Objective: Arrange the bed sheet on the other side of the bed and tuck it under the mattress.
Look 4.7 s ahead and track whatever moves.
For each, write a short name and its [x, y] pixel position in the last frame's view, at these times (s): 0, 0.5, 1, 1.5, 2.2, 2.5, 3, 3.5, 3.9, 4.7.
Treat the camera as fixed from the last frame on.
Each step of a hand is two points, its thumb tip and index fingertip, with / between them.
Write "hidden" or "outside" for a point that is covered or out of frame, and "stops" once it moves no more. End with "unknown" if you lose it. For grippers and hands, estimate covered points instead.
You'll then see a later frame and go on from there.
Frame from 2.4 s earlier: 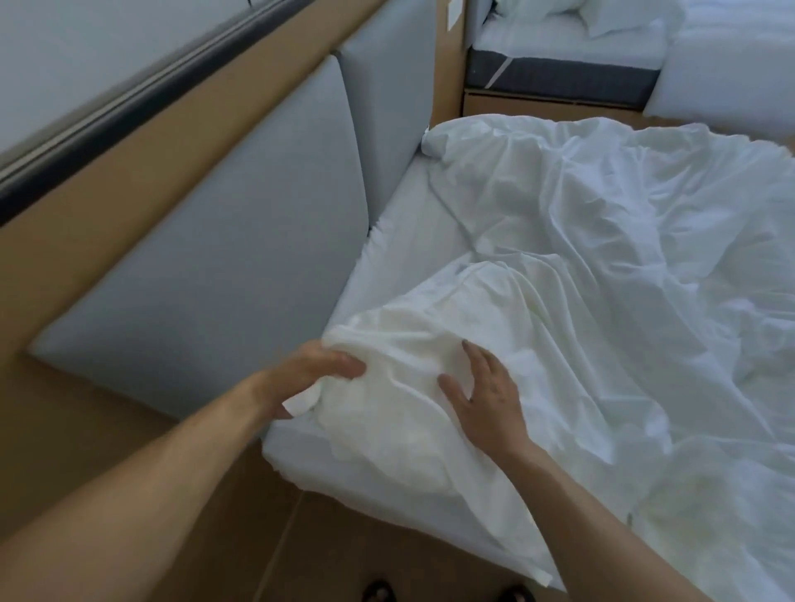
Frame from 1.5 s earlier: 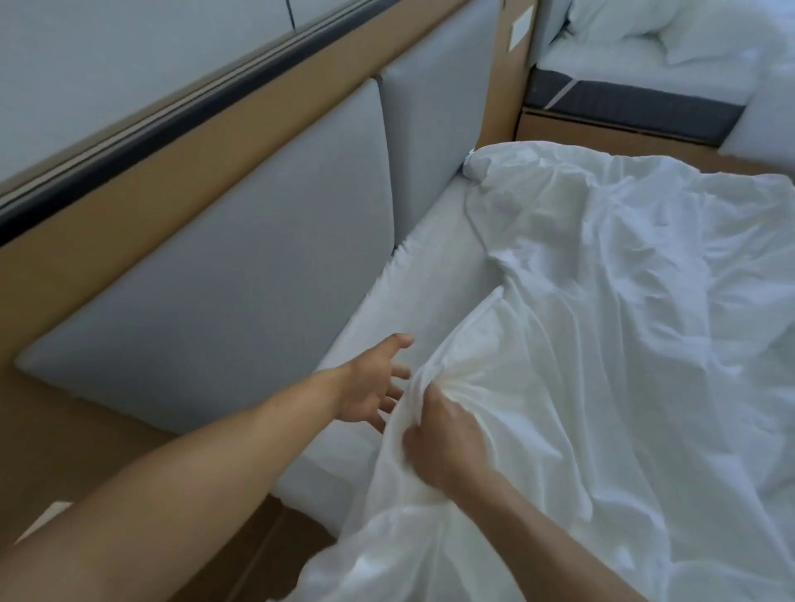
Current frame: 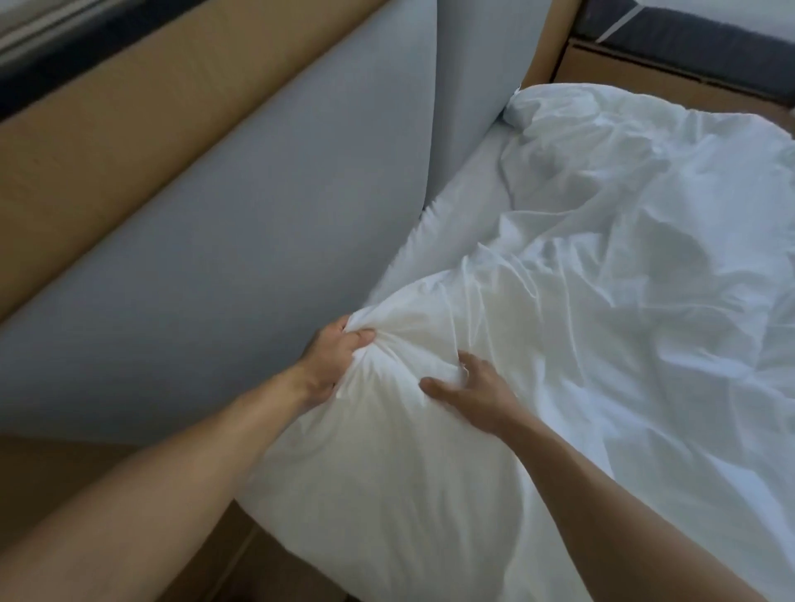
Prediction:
white bed sheet (duvet cover): [584, 323] [577, 310] [624, 319] [656, 325] [679, 335] [676, 345] [657, 307] [684, 283] [696, 247] [646, 272]
left hand: [374, 336]/[379, 324] [362, 340]/[377, 359] [373, 331]/[380, 348] [394, 346]/[393, 362] [404, 356]/[389, 369] [408, 368]/[389, 385] [540, 291]/[504, 282] [548, 241]/[531, 256] [477, 168]/[452, 212] [525, 234]/[504, 240]
right hand: [422, 377]/[456, 353] [515, 326]/[567, 297] [678, 380]/[683, 388] [610, 336]/[679, 328] [722, 304]/[703, 317] [684, 383]/[669, 395] [618, 283]/[642, 283] [612, 285]/[669, 282] outside [607, 244]/[617, 244]

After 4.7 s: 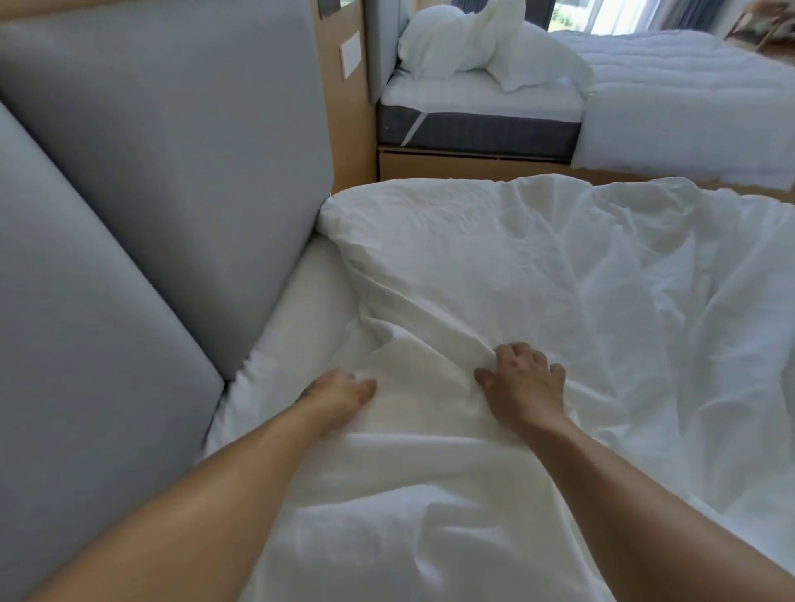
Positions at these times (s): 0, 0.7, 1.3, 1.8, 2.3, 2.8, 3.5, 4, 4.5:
white bed sheet (duvet cover): [547, 385] [556, 374] [513, 387] [517, 437] [557, 539] outside outside hidden outside
left hand: [374, 379]/[353, 393] [410, 387]/[390, 399] [316, 351]/[275, 356] [234, 451]/[216, 448] outside unknown
right hand: [484, 362]/[496, 354] [598, 371]/[599, 391] [489, 379]/[532, 351] [557, 480]/[569, 499] outside unknown

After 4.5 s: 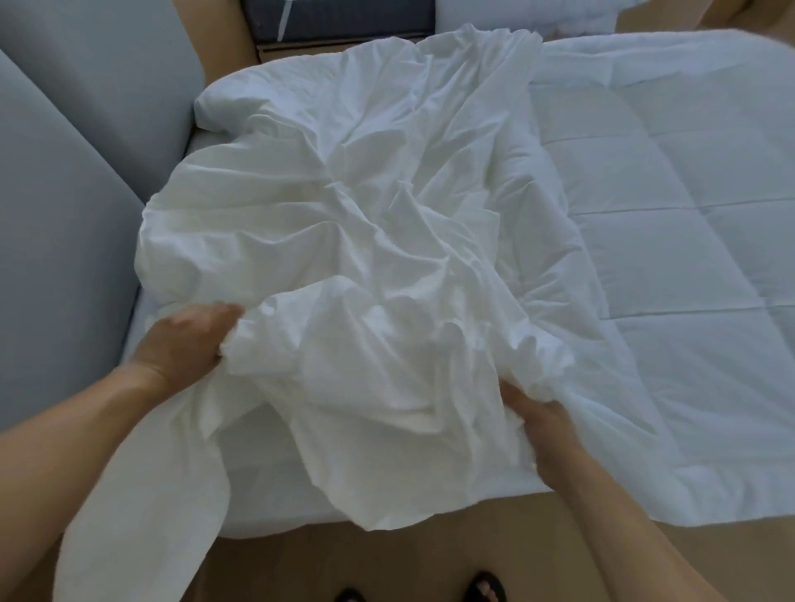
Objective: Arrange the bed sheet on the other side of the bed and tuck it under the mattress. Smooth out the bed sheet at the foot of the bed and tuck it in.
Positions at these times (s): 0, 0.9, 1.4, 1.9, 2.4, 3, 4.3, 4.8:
white bed sheet (duvet cover): [342, 254] [394, 257] [378, 266] [380, 261] [372, 258] [426, 243] [537, 218] [583, 210]
left hand: [217, 342]/[232, 317] [321, 412]/[303, 347] [249, 386]/[259, 353] [271, 377]/[264, 361] [258, 368]/[254, 353] [530, 397]/[547, 339] [644, 378]/[595, 327] [690, 316]/[683, 315]
right hand: [492, 380]/[494, 380] [498, 404]/[530, 346] [705, 378]/[716, 405] [545, 405]/[539, 388] [620, 377]/[620, 381] [644, 397]/[623, 400] outside outside

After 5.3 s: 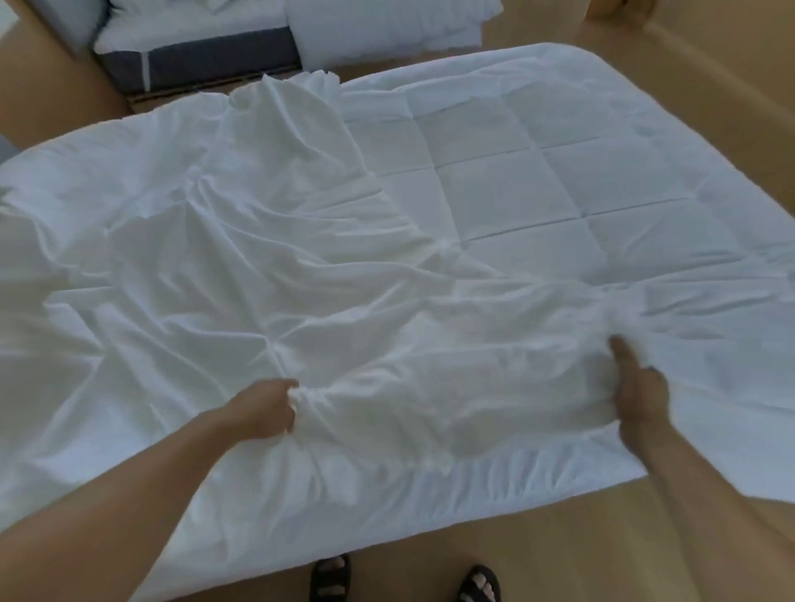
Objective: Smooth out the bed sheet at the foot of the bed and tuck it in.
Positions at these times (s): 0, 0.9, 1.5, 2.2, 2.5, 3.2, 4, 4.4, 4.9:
white bed sheet (duvet cover): [236, 298] [301, 261] [400, 266] [379, 279] [332, 283] [333, 287] [351, 301] [409, 260] [382, 244]
white quilted duvet: [578, 217] [622, 201] [704, 199] [704, 199] [704, 199] [704, 199] [704, 199] [704, 199] [656, 215]
left hand: [291, 417]/[300, 397] [461, 305]/[458, 309] [562, 405]/[548, 319] [545, 358]/[507, 319] [457, 365]/[429, 349] [467, 375]/[443, 355] [549, 406]/[556, 335] [502, 299]/[507, 282] [438, 251]/[453, 239]
right hand: [616, 328]/[604, 354] [675, 321]/[658, 340] [696, 363]/[651, 362] [673, 325]/[696, 320] [541, 356]/[538, 340] [543, 371]/[539, 355] [702, 381]/[714, 367] [603, 354]/[584, 354] [666, 358]/[650, 373]

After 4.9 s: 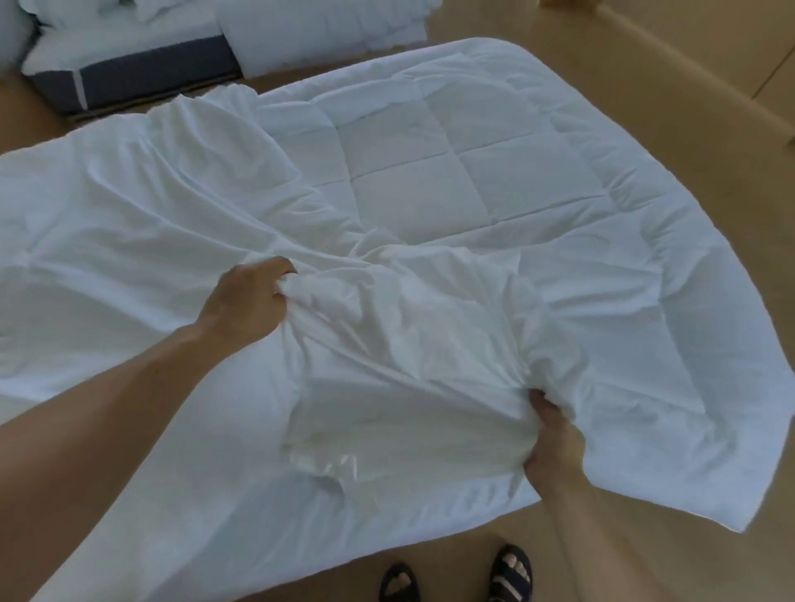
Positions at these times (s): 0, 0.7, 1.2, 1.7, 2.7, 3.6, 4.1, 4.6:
white bed sheet (duvet cover): [199, 292] [272, 291] [305, 298] [288, 271] [280, 280] [294, 275] [238, 273] [245, 337]
white quilted duvet: [528, 230] [553, 232] [553, 232] [560, 224] [508, 199] [510, 188] [501, 154] [524, 181]
left hand: [272, 292]/[293, 276] [431, 384]/[457, 333] [427, 357]/[438, 340] [481, 299]/[506, 310] [436, 381]/[451, 325] [459, 330]/[444, 321] [405, 298]/[400, 268] [465, 383]/[442, 388]
right hand: [531, 385]/[525, 399] [578, 391]/[532, 384] [529, 392]/[531, 409] [546, 376]/[497, 370] [552, 383]/[542, 399] [544, 374]/[522, 380] [485, 322]/[469, 332] [455, 340]/[446, 357]

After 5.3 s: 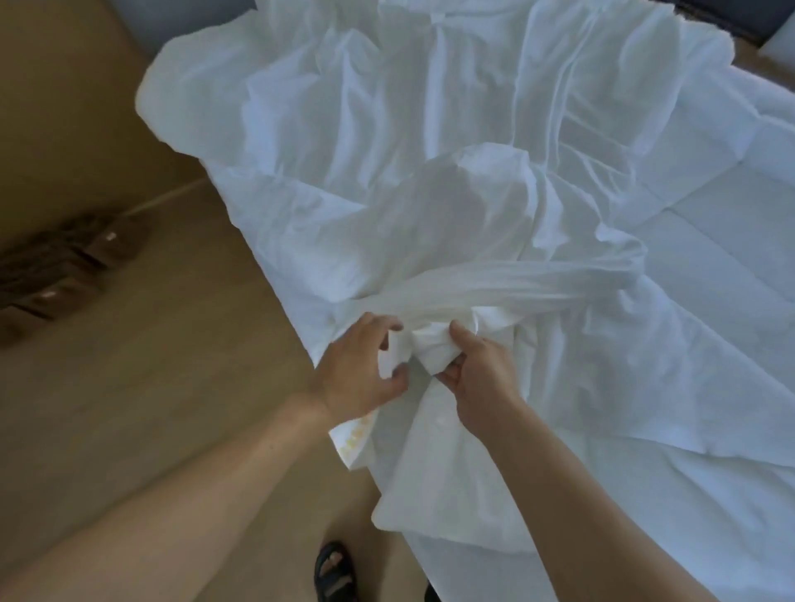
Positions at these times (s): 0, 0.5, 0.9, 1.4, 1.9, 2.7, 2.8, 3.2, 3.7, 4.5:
white bed sheet (duvet cover): [416, 180] [425, 191] [428, 194] [435, 192] [435, 194] [430, 197] [422, 191] [407, 186] [427, 176] [449, 177]
white quilted duvet: [696, 348] [696, 348] [683, 352] [728, 343] [703, 338] outside outside outside outside outside
left hand: [409, 364]/[396, 324] [415, 344]/[415, 333] [426, 346]/[428, 344] [459, 366]/[455, 370] [452, 354]/[429, 316] [557, 344]/[511, 352] [544, 331]/[501, 344] [467, 423]/[462, 436] [568, 334]/[549, 347] [556, 295]/[551, 302]
right hand: [444, 326]/[430, 331] [422, 542]/[394, 458] [465, 464]/[456, 445] [511, 417]/[500, 399] [461, 347]/[459, 340] [445, 451]/[466, 425] [457, 457]/[458, 436] [481, 405]/[470, 409] [517, 399]/[507, 397] [492, 410]/[504, 360]

